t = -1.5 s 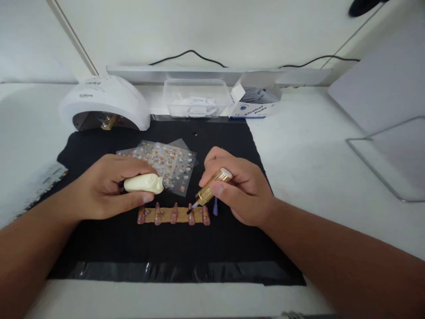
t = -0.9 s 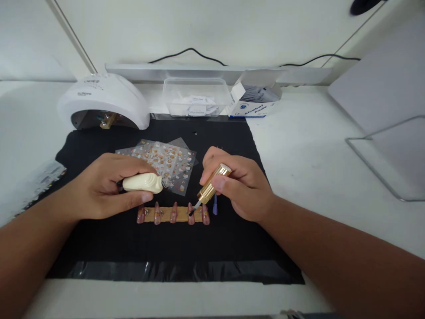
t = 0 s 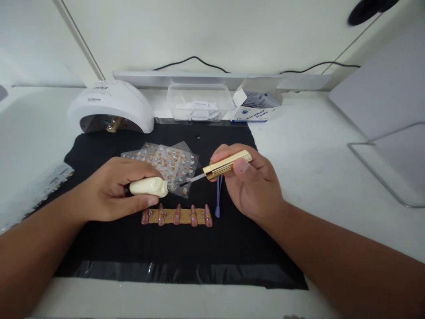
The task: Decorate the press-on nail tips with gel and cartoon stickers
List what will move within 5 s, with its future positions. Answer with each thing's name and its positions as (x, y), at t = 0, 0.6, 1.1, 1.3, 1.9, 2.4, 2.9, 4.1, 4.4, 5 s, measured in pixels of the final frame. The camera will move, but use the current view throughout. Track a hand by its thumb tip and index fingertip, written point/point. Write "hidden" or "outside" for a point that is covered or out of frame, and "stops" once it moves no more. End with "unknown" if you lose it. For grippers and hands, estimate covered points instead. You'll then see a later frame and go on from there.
gold polish cap with brush: (226, 165) (207, 179) (221, 169) (232, 166) (225, 178) (224, 174) (228, 167) (212, 173) (226, 164) (225, 181)
right hand: (237, 159)/(215, 163) (207, 180)/(191, 176) (227, 162)/(208, 170) (239, 153)/(221, 169) (216, 169)/(218, 180) (214, 166)/(216, 177) (235, 157)/(217, 166) (215, 173)/(198, 170) (232, 154)/(214, 162) (215, 169)/(221, 184)

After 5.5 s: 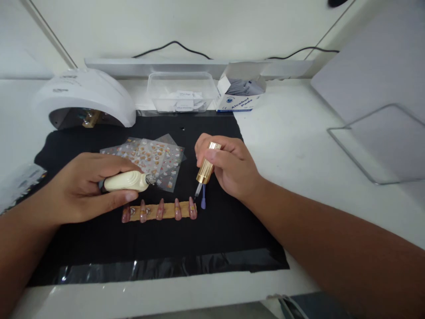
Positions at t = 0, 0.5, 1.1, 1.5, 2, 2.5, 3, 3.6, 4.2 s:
cream gel polish bottle: (127, 182) (127, 182) (127, 182) (133, 187) (135, 186) (136, 187) (133, 186) (129, 183) (130, 182)
gold polish cap with brush: (208, 164) (207, 161) (210, 157) (202, 150) (196, 157) (176, 177) (203, 152) (205, 183) (206, 183)
left hand: (136, 188)/(140, 182) (136, 188)/(141, 183) (137, 189)/(139, 184) (141, 195)/(146, 190) (142, 192)/(145, 191) (144, 194)/(146, 191) (141, 193)/(144, 188) (139, 189)/(142, 184) (139, 187)/(140, 184)
right hand: (198, 152)/(204, 164) (198, 149)/(202, 163) (207, 141)/(199, 159) (209, 138)/(192, 147) (199, 153)/(183, 156) (171, 181)/(161, 176) (206, 139)/(195, 154) (189, 175)/(209, 192) (192, 174)/(209, 191)

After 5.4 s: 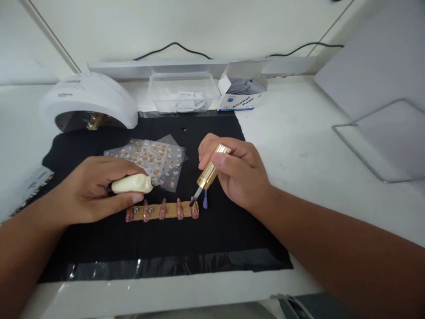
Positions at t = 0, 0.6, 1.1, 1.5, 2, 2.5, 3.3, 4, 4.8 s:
gold polish cap with brush: (213, 167) (206, 154) (178, 181) (206, 162) (207, 176) (206, 178) (207, 172) stops
left hand: (141, 189)/(145, 184) (141, 192)/(144, 186) (147, 198)/(150, 193) (144, 198)/(148, 196) (140, 197)/(144, 191) (134, 193)/(141, 188) (135, 193)/(142, 186) (140, 195)/(143, 190) (140, 194)/(143, 187)
right hand: (205, 154)/(203, 171) (216, 144)/(197, 152) (172, 190)/(164, 182) (211, 155)/(194, 164) (196, 165)/(202, 181) (191, 170)/(201, 182) (193, 163)/(204, 176) (195, 163)/(201, 174) (195, 163)/(199, 172)

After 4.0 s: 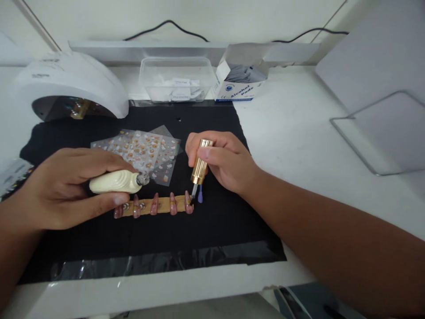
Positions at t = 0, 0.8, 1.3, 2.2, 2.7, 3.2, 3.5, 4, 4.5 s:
cream gel polish bottle: (118, 183) (118, 181) (119, 182) (127, 182) (126, 185) (116, 172) stops
gold polish cap with brush: (201, 162) (200, 162) (207, 158) (198, 147) (190, 159) (211, 157) (204, 171) stops
left hand: (130, 188)/(133, 183) (130, 187)/(133, 180) (129, 188)/(136, 181) (135, 192)/(141, 186) (135, 195)/(142, 187) (129, 179)/(133, 170) (129, 177)/(132, 170) stops
right hand: (190, 153)/(196, 165) (190, 153)/(194, 163) (196, 144)/(197, 161) (211, 139)/(187, 146) (194, 157)/(172, 156) (211, 138)/(198, 161) (189, 162)/(197, 178) (192, 158)/(201, 174) (190, 157)/(198, 173)

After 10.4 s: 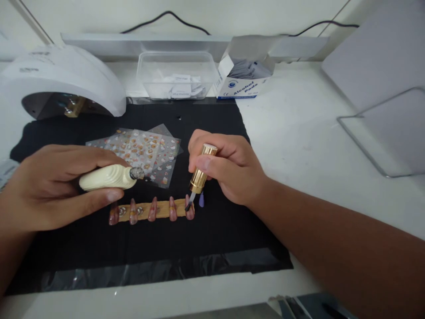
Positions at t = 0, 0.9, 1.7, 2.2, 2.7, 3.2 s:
cream gel polish bottle: (109, 178) (109, 177) (109, 177) (117, 176) (117, 175) (124, 177)
gold polish cap with brush: (203, 169) (205, 158) (208, 155) (211, 132) (198, 143) (165, 166)
left hand: (120, 177)/(126, 175) (118, 177)/(125, 175) (123, 185)/(126, 175) (126, 182)/(131, 177) (128, 182)/(131, 178) (133, 185)/(136, 183)
right hand: (190, 159)/(205, 171) (191, 146)/(201, 161) (194, 137)/(200, 157) (226, 117)/(199, 127) (209, 136)/(184, 137) (157, 174)/(147, 165)

